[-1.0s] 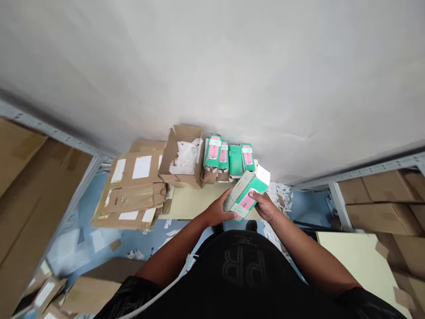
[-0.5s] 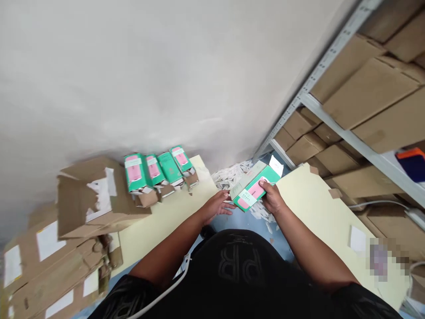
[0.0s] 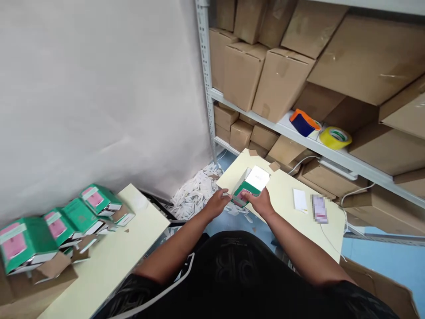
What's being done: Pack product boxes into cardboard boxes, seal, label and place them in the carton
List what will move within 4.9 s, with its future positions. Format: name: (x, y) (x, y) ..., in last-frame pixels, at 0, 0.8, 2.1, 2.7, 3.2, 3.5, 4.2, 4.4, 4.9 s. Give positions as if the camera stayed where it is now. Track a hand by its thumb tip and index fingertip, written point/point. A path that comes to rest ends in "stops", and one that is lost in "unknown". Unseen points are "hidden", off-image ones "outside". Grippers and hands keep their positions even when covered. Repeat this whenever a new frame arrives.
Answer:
white bottle with shiny lid: hidden hidden (264, 174) (263, 176) (266, 153) (273, 156) (283, 154) (286, 155) (293, 163)
left hand: (231, 194)/(230, 189) (253, 176)/(259, 173) (260, 176)/(262, 172) (264, 182)/(262, 176) (263, 149)/(261, 147) (268, 137)/(269, 140) (285, 149)/(283, 149) (291, 158)/(285, 150) (301, 162)/(293, 154)
right hand: (242, 192)/(248, 182) (253, 181)/(259, 173) (268, 178)/(267, 175) (266, 181)/(264, 176) (268, 174)/(268, 169) (283, 162)/(270, 162) (282, 171)/(282, 167) (284, 174)/(288, 167) (296, 180)/(292, 174)

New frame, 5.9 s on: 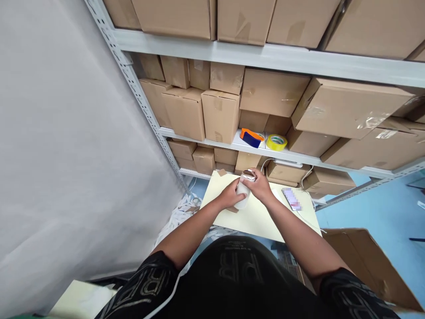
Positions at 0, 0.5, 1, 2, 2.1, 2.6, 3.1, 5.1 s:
green product box: (232, 206) (234, 201) (237, 200) (238, 199) (238, 198) (239, 197) (239, 196) (222, 173)
left hand: (244, 194)/(243, 181) (234, 191)/(229, 193) (233, 190)/(231, 192) (230, 201)/(238, 195) (229, 200)/(238, 196) (236, 195)/(237, 187) (236, 192)/(236, 185) (219, 181)/(215, 170)
right hand: (241, 178)/(247, 169) (248, 172)/(255, 167) (241, 182)/(247, 174) (245, 210)/(242, 196) (243, 206)/(241, 197) (243, 195)/(244, 192) (243, 193)/(244, 189) (231, 173)/(231, 172)

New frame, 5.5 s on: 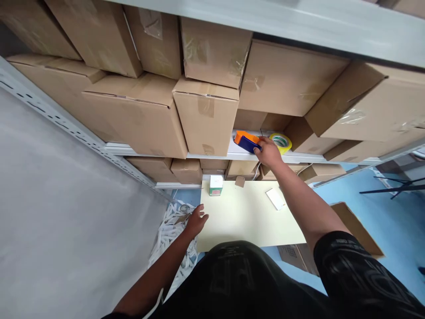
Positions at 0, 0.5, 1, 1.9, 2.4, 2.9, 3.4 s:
orange and blue tape dispenser: (248, 142) (267, 203) (268, 217) stops
left hand: (206, 214)/(204, 205) (211, 217)/(211, 212) (234, 242)/(232, 237) (258, 247)/(255, 242) (257, 218)/(247, 210) stops
right hand: (254, 147)/(255, 143) (275, 214)/(274, 211) (278, 228)/(274, 221) (310, 246)/(305, 242) (315, 211)/(312, 210) (304, 195)/(302, 194) (299, 194)/(300, 195)

